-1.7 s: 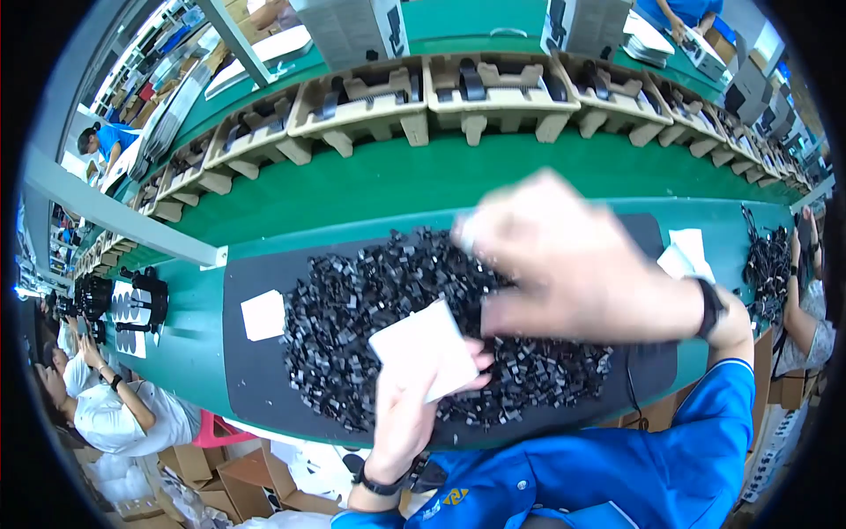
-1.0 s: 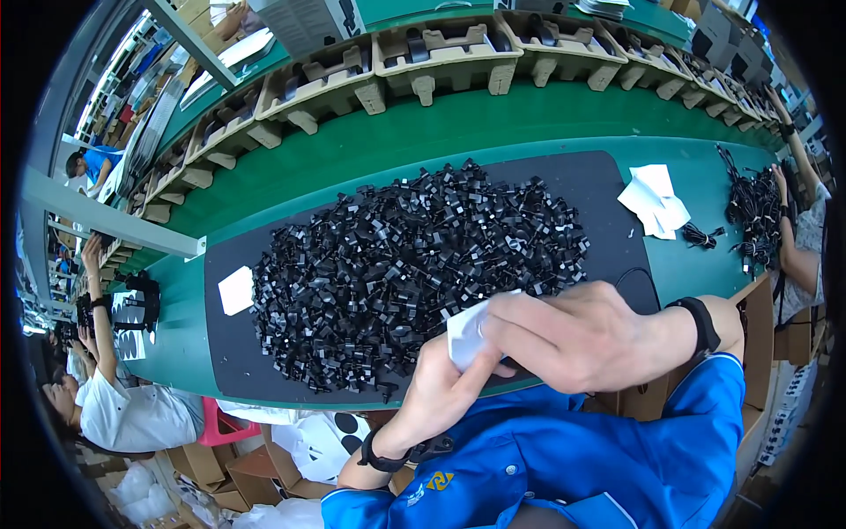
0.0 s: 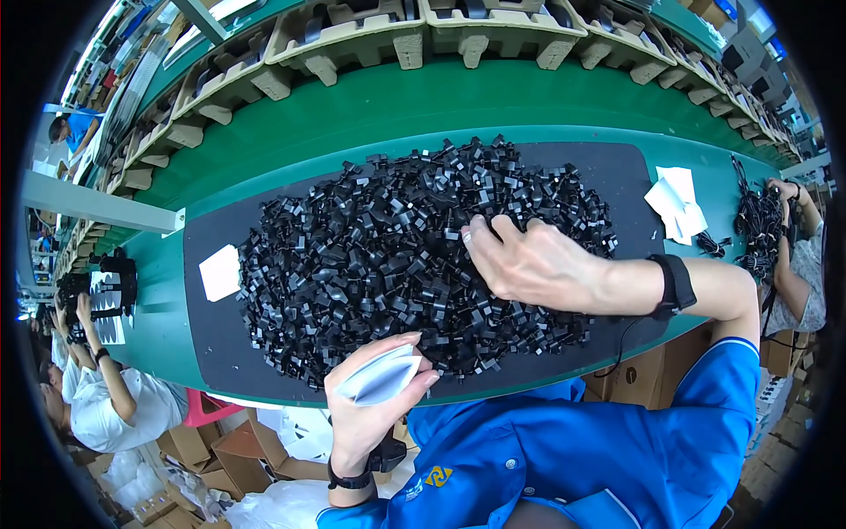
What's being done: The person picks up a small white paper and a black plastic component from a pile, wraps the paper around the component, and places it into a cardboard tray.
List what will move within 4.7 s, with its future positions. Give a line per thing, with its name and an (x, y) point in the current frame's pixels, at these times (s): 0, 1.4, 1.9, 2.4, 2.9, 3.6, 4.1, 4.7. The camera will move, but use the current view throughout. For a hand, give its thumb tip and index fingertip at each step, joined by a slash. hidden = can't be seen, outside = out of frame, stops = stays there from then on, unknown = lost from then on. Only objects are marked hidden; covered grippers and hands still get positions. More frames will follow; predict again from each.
stack of white paper sleeves: (379, 374) (449, 344) (479, 343) (487, 334) (327, 332) (282, 333) (423, 306) (495, 342)
white paper sleeve: hidden (509, 330) (547, 366) (560, 355) (499, 225) hidden hidden hidden
left hand: (436, 381)/(416, 341) (506, 347)/(419, 261) (517, 354)/(486, 291) (540, 356)/(510, 287) (363, 327)/(324, 281) (279, 319)/(266, 289) (421, 316)/(440, 274) (513, 365)/(529, 340)
right hand: (506, 253)/(492, 232) (550, 366)/(552, 334) (583, 351)/(566, 343) (595, 372)/(591, 346) (520, 167)/(533, 169) outside/(482, 2) (470, 351)/(441, 268) (526, 380)/(537, 343)

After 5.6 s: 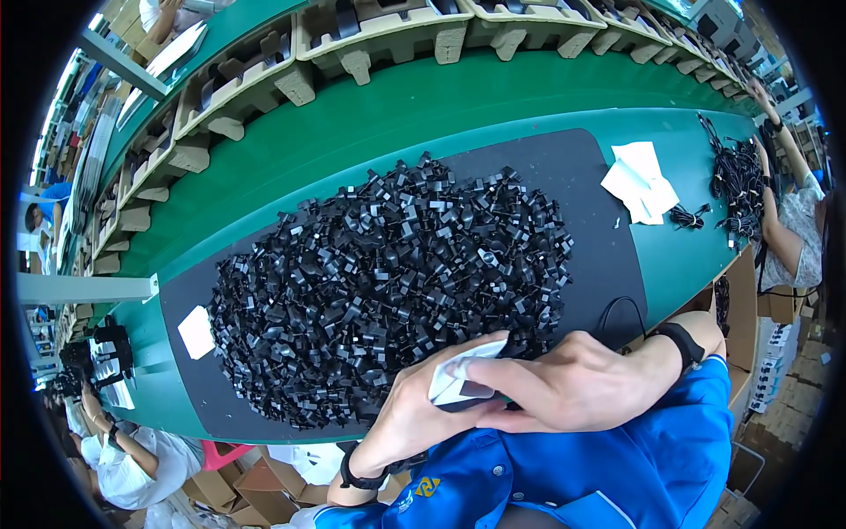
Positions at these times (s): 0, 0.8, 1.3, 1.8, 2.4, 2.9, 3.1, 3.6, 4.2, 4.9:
stack of white paper sleeves: (463, 370) (380, 398) (441, 403) (431, 403) (360, 402) (391, 394) (387, 371) (384, 387) (455, 419) (406, 349)
white paper sleeve: hidden hidden hidden hidden (424, 389) (480, 390) (462, 381) (480, 392) (499, 412) (618, 160)
black plastic component: hidden (528, 255) (472, 442) hidden hidden hidden hidden hidden hidden hidden
left hand: (497, 407)/(497, 345) (435, 391)/(410, 349) (467, 397)/(465, 352) (459, 391)/(449, 336) (429, 397)/(310, 320) (433, 402)/(367, 327) (420, 389)/(377, 314) (449, 401)/(349, 311) (477, 406)/(396, 350) (411, 354)/(422, 305)
right hand: (499, 412)/(479, 376) (512, 274)/(514, 254) (523, 430)/(513, 422) (503, 417)/(485, 402) (493, 426)/(463, 403) (515, 396)/(500, 385) (515, 377)/(492, 377) (519, 408)/(509, 394) (510, 423)/(530, 403) (581, 247)/(585, 181)

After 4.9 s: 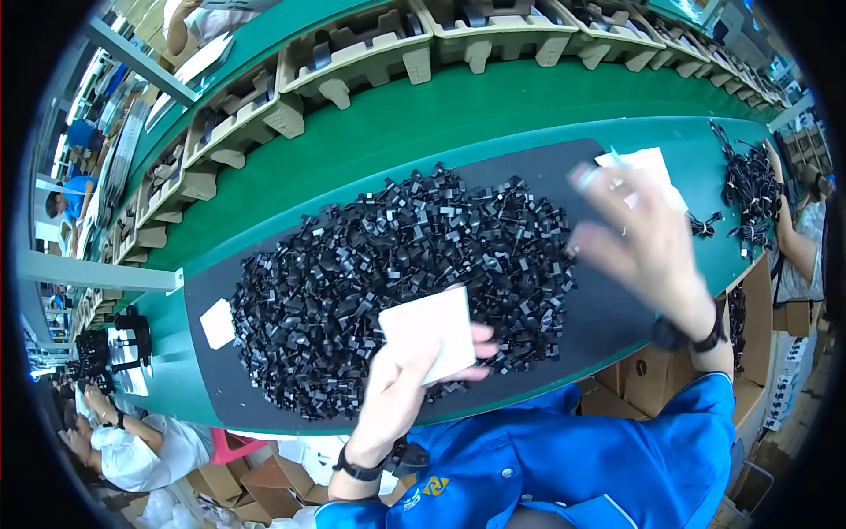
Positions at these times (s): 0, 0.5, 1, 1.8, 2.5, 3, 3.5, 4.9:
stack of white paper sleeves: (428, 333) (449, 343) (442, 414) (391, 398) (435, 397) (392, 381) (416, 372) (418, 323)
white paper sleeve: hidden hidden hidden hidden hidden (446, 370) (483, 386) (626, 174)
left hand: (432, 334)/(444, 299) (466, 370)/(483, 351) (485, 441)/(499, 394) (442, 405)/(428, 359) (463, 390)/(460, 343) (440, 382)/(334, 311) (448, 390)/(387, 312) (439, 332)/(442, 290)
right hand: (583, 252)/(583, 193) (472, 376)/(469, 355) (477, 448)/(467, 432) (502, 291)/(497, 280) (511, 423)/(482, 404) (498, 392)/(464, 366) (513, 382)/(496, 378) (529, 327)/(522, 255)

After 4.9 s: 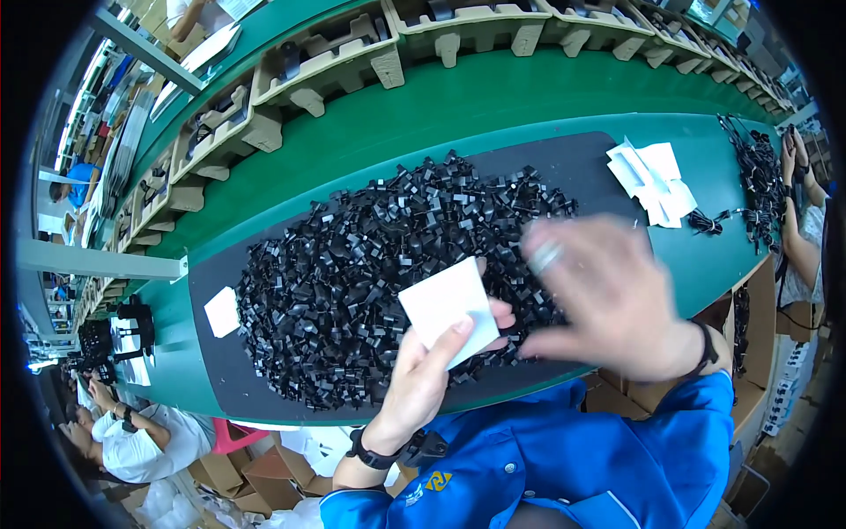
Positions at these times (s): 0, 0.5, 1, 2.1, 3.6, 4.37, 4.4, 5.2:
stack of white paper sleeves: (448, 308) (473, 354) (471, 402) (452, 379) (448, 359) (285, 353) (277, 350) (406, 341)
white paper sleeve: hidden hidden hidden hidden (492, 373) (472, 3) (470, 4) hidden
left hand: (470, 318)/(472, 277) (484, 373)/(503, 345) (504, 426)/(504, 374) (484, 386)/(482, 322) (491, 377)/(425, 300) (288, 343)/(256, 306) (286, 343)/(255, 306) (426, 360)/(448, 328)
right hand: (554, 315)/(552, 245) (498, 381)/(491, 355) (517, 413)/(496, 401) (540, 411)/(517, 393) (522, 376)/(523, 352) outside outside (436, 390)/(402, 326)

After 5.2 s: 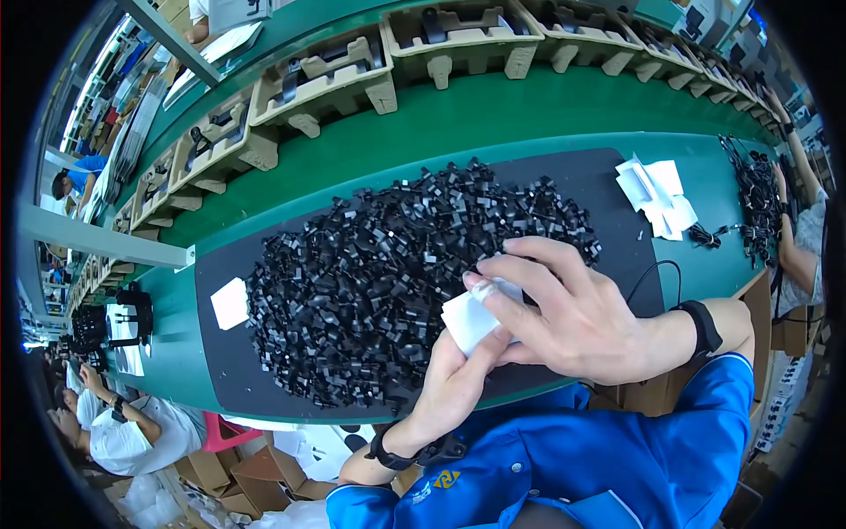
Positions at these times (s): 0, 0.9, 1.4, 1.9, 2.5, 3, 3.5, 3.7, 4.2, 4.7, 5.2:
stack of white paper sleeves: (476, 315) (473, 348) (443, 381) (410, 382) (489, 370) (477, 385) (423, 375) (454, 386) (463, 353) (514, 357) hidden
white paper sleeve: hidden hidden hidden hidden hidden hidden (497, 373) (516, 381) (531, 371) (576, 369) (654, 38)
left hand: (498, 329)/(512, 303) (485, 358)/(495, 343) (487, 401)/(487, 362) (466, 396)/(448, 351) (512, 382)/(524, 326) (499, 371)/(502, 305) (479, 381)/(386, 288) (497, 396)/(421, 301) (506, 377)/(438, 286) (544, 363)/(528, 284) (294, 279)/(263, 254)
right hand: (505, 359)/(487, 291) (507, 342)/(509, 319) (487, 395)/(487, 365) (591, 245)/(590, 226) (579, 365)/(571, 344) (545, 393)/(509, 372) (515, 366)/(501, 336) (539, 372)/(526, 358) (556, 372)/(547, 358) (589, 357)/(591, 348) (657, 38)/(664, 42)

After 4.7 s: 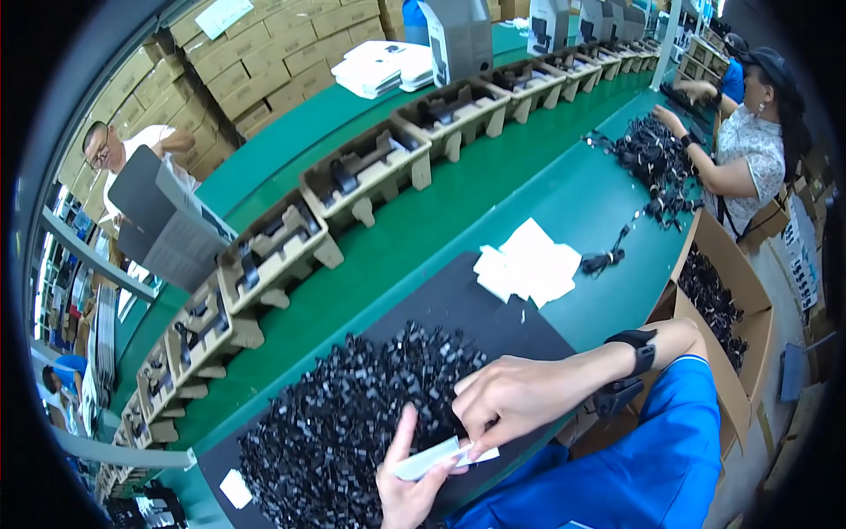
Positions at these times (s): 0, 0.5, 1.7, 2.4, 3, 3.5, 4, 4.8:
stack of white paper sleeves: (426, 460) hidden (306, 499) (347, 503) outside (334, 523) (350, 525) (318, 523)
white paper sleeve: (478, 452) (481, 102) hidden hidden hidden hidden hidden hidden
left hand: (452, 456)/(416, 409) (273, 451)/(254, 440) (333, 497)/(311, 466) (359, 519)/(366, 501) outside/(355, 503) (365, 518)/(332, 485) (377, 523)/(346, 485) (339, 518)/(275, 466)
right hand: (479, 442)/(481, 434) (484, 100)/(491, 97) (332, 509)/(287, 490) (336, 513)/(317, 498) (376, 449)/(355, 442) (382, 437)/(361, 425) outside/(383, 518) (348, 514)/(326, 495)

